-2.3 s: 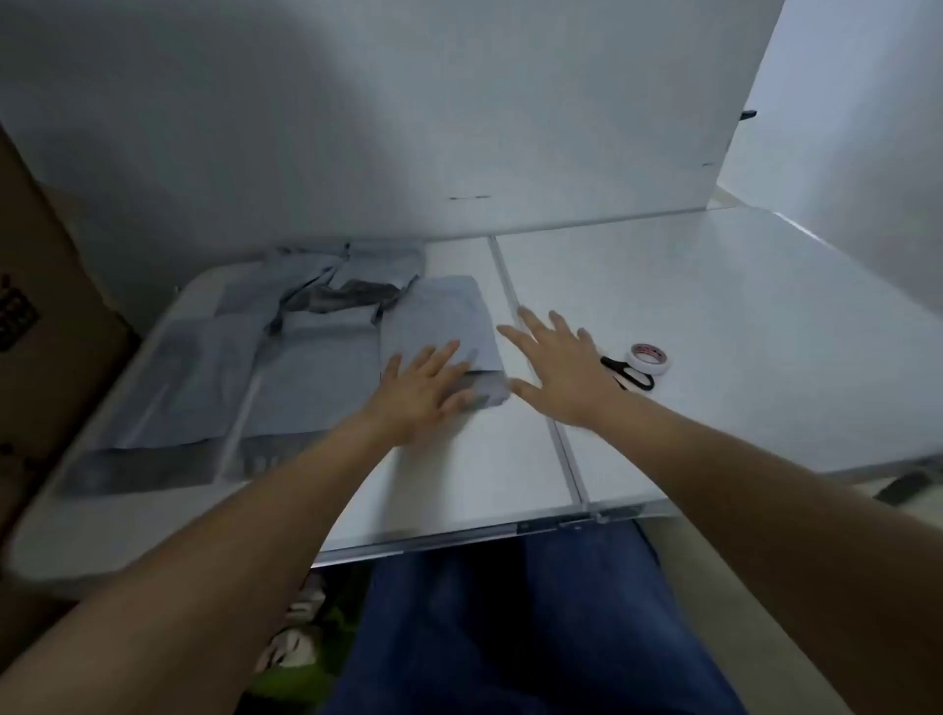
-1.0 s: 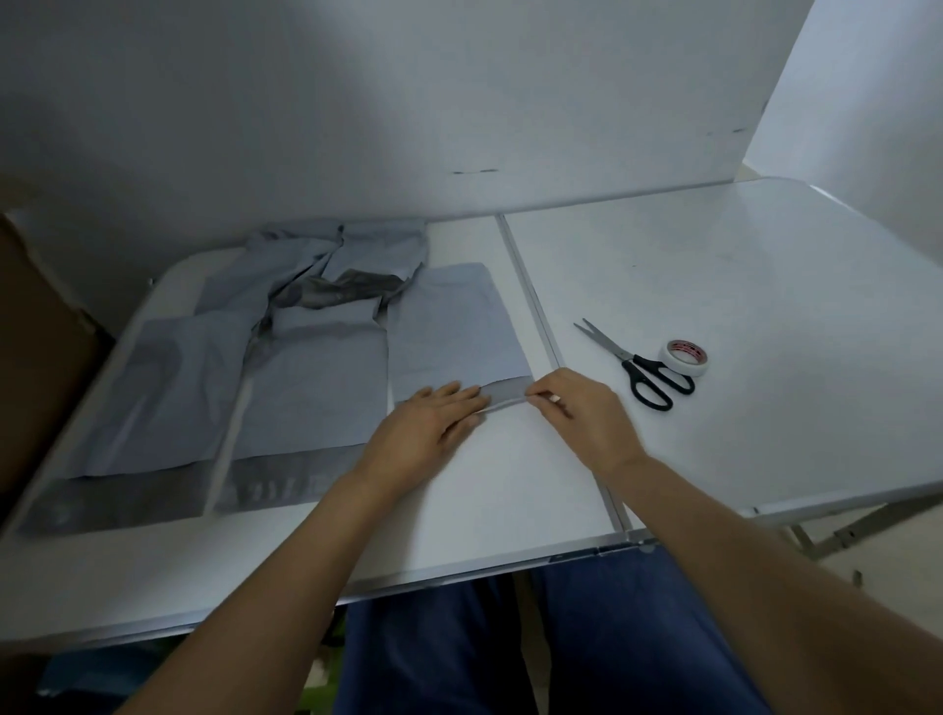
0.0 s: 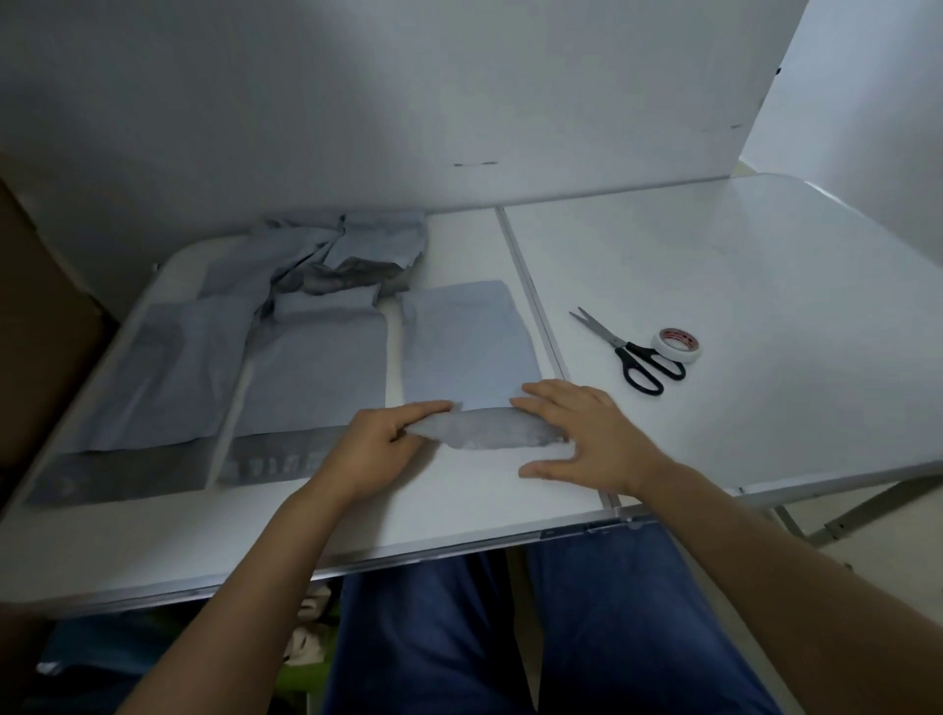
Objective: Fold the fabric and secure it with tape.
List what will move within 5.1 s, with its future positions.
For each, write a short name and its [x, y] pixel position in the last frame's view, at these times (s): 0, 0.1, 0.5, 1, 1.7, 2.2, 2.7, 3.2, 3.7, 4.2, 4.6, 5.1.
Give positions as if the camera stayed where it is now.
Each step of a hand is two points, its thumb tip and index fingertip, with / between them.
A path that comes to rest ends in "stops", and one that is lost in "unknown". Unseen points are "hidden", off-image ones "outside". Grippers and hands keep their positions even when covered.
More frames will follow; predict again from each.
left hand: [420, 430]/[448, 402] [427, 415]/[448, 404] [418, 376]/[413, 361] [411, 395]/[416, 395] [414, 391]/[414, 392] [458, 397]/[472, 357] [448, 406]/[431, 364] [450, 408]/[433, 364] [457, 357]/[462, 330] [486, 346]/[500, 327] [484, 349]/[496, 324] [471, 361]/[474, 326]
right hand: [521, 464]/[511, 397] [535, 419]/[531, 396] [530, 367]/[538, 361] [530, 365]/[533, 348] [452, 404]/[458, 370] [469, 409]/[483, 356] [476, 406]/[502, 353] [455, 379]/[458, 348] [461, 384]/[468, 343] [466, 387]/[479, 350] [494, 370]/[489, 340] [482, 353]/[488, 322]

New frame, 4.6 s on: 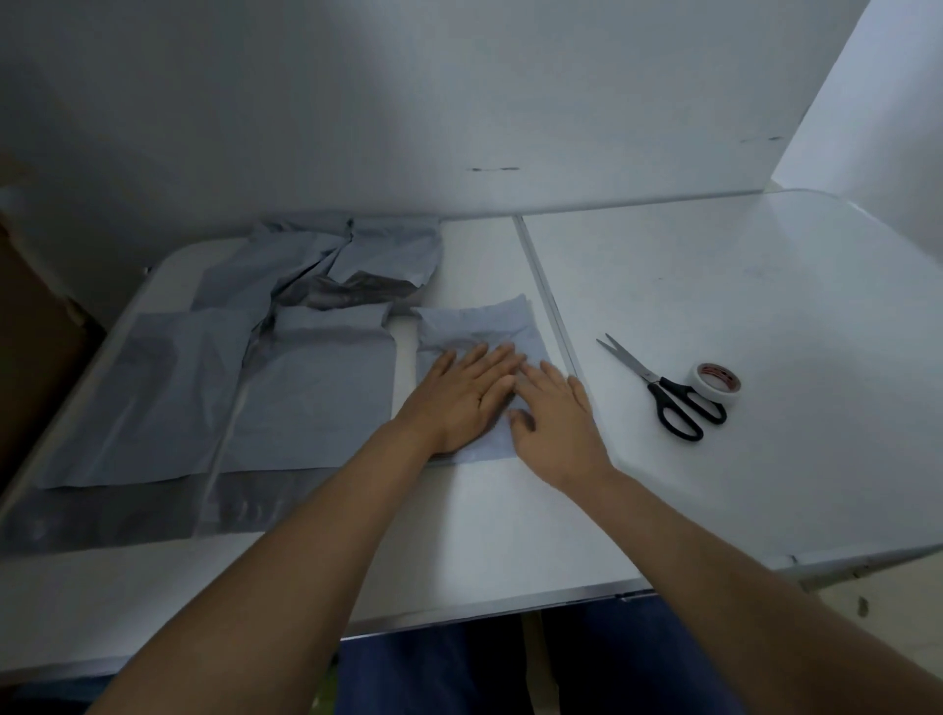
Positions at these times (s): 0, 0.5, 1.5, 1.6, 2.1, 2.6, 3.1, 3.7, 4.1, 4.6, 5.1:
white tape roll: [715, 382] [715, 382] [725, 384] [728, 376] [545, 361] [505, 361] [463, 336] [472, 381] [475, 359] [467, 362] [479, 347]
left hand: [506, 381]/[518, 352] [491, 393]/[494, 352] [594, 375]/[598, 337] [596, 373]/[602, 332] [532, 363]/[537, 357] [476, 354]/[484, 356] [430, 344]/[438, 354] [419, 389]/[423, 401] [416, 363]/[423, 378] [419, 366]/[421, 379] [427, 367]/[427, 381]
right hand: [517, 406]/[511, 370] [504, 386]/[509, 348] [721, 393]/[722, 388] [706, 370]/[699, 372] [570, 365]/[553, 371] [523, 360]/[514, 364] [459, 313]/[452, 330] [460, 368]/[471, 376] [466, 346]/[467, 359] [484, 341]/[475, 358] [488, 317]/[485, 351]

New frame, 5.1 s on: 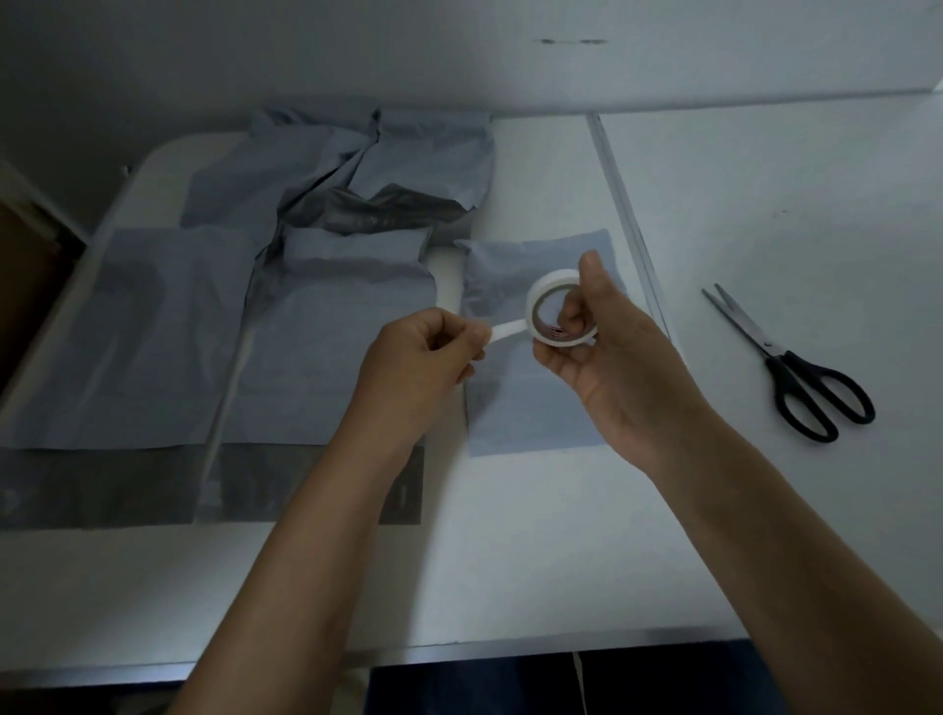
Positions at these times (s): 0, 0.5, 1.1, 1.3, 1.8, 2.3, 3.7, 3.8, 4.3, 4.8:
white tape roll: [563, 308] [574, 340] [572, 333] [554, 313] [553, 307] [571, 315] [546, 363] stops
left hand: [482, 325]/[481, 344] [463, 343]/[459, 367] [473, 341]/[476, 348] [490, 342]/[492, 349] [486, 330]/[476, 368] [472, 337]/[472, 357] [467, 366]/[453, 381] [468, 368]/[454, 380] [460, 370]/[435, 389] [484, 407]/[501, 382]
right hand: [580, 265]/[572, 314] [545, 329]/[580, 346] [546, 322]/[568, 334] [525, 303]/[544, 315] [528, 292]/[542, 309] [539, 305]/[564, 316] [511, 358]/[533, 338] stops

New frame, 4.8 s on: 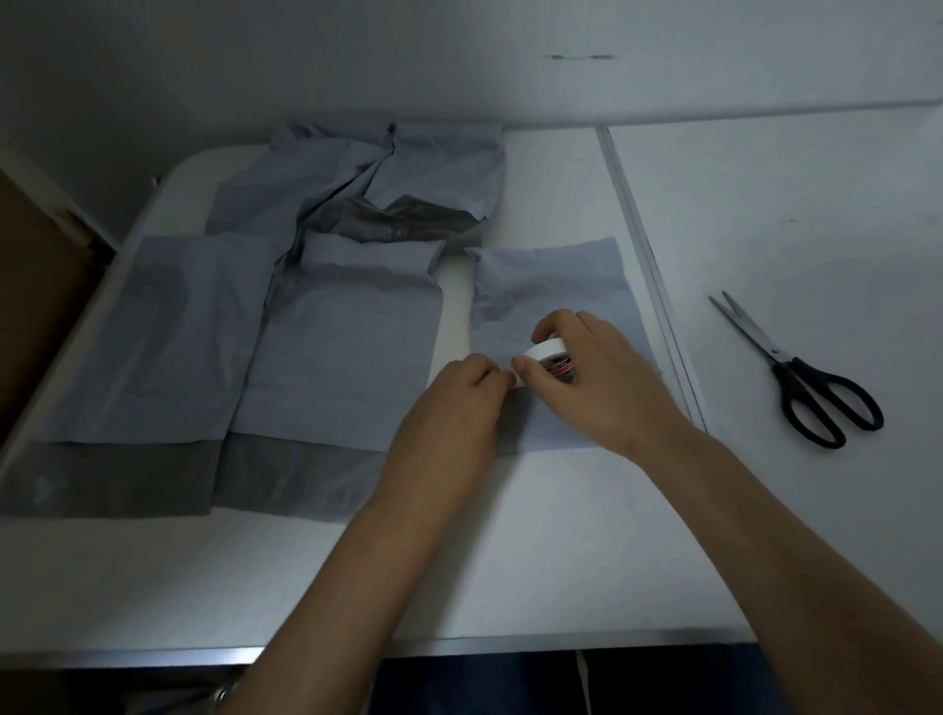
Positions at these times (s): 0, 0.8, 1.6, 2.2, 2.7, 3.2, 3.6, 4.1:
white tape roll: [551, 363] [551, 364] [576, 361] [575, 360] [581, 362] [599, 363] [589, 357] [596, 361]
left hand: [491, 408]/[509, 385] [471, 447]/[495, 390] [468, 440]/[497, 388] [466, 451]/[498, 387] [463, 455]/[496, 394] [465, 455]/[499, 390] [513, 406]/[527, 384] [506, 437]/[526, 372]
right hand: [518, 358]/[535, 338] [528, 343]/[549, 364] [551, 327]/[597, 361] [535, 344]/[552, 357] [546, 352]/[564, 359] [561, 355]/[583, 363] [546, 362]/[573, 369] [566, 346]/[602, 377]

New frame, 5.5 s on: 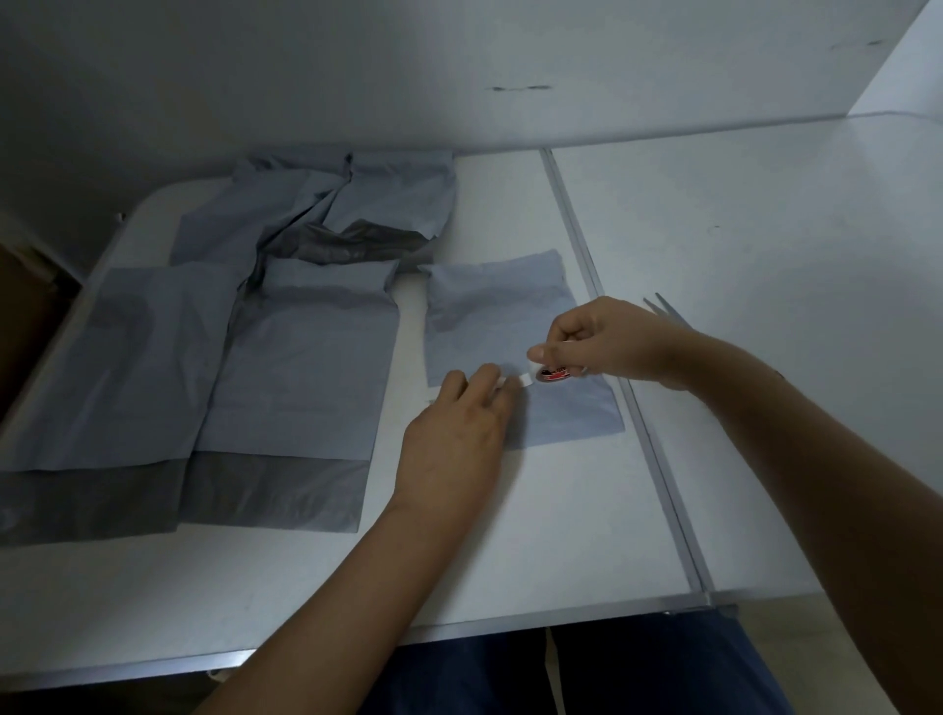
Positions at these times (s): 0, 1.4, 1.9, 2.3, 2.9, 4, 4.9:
white tape roll: [556, 364] [556, 366] [583, 365] [599, 364] [600, 360] [608, 363] [623, 361]
left hand: [469, 444]/[496, 393] [475, 477]/[513, 407] [487, 423]/[528, 354] [490, 428]/[528, 356] [495, 448]/[519, 420] [526, 422]/[567, 355] [540, 415]/[556, 395]
right hand: [526, 354]/[553, 371] [534, 343]/[552, 370] [554, 348]/[571, 365] [566, 352]/[585, 366] [559, 364]/[590, 372] [575, 354]/[612, 374] [583, 352]/[603, 370]

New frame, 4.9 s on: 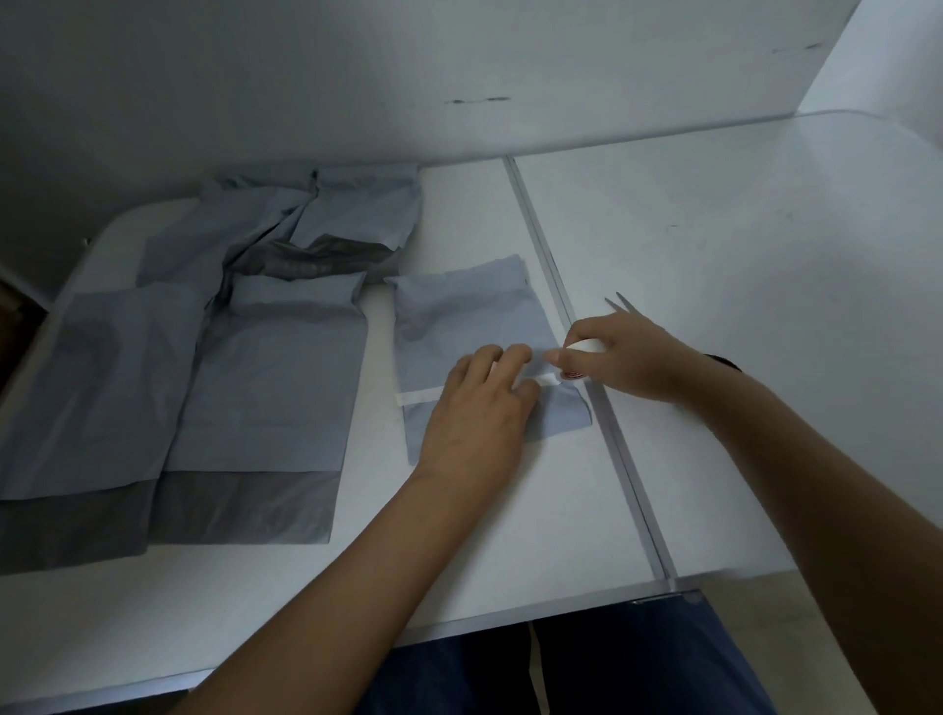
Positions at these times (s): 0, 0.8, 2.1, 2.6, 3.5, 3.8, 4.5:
white tape roll: [584, 360] [595, 356] [606, 351] [600, 354] [584, 356] [584, 344] [580, 346]
black-handled scissors: [672, 352] [672, 352] [672, 352] [672, 352] [679, 356] [683, 368] [693, 444]
left hand: [507, 417]/[522, 397] [515, 417]/[545, 359] [524, 409]/[565, 348] [529, 396]/[574, 352] [587, 349]/[586, 354] [580, 336]/[589, 336] [579, 331]/[588, 342]
right hand: [544, 354]/[566, 370] [562, 349]/[588, 366] [578, 331]/[592, 358] [579, 326]/[584, 344] [691, 380]/[701, 368] [698, 386]/[716, 400] [676, 461]/[689, 463]

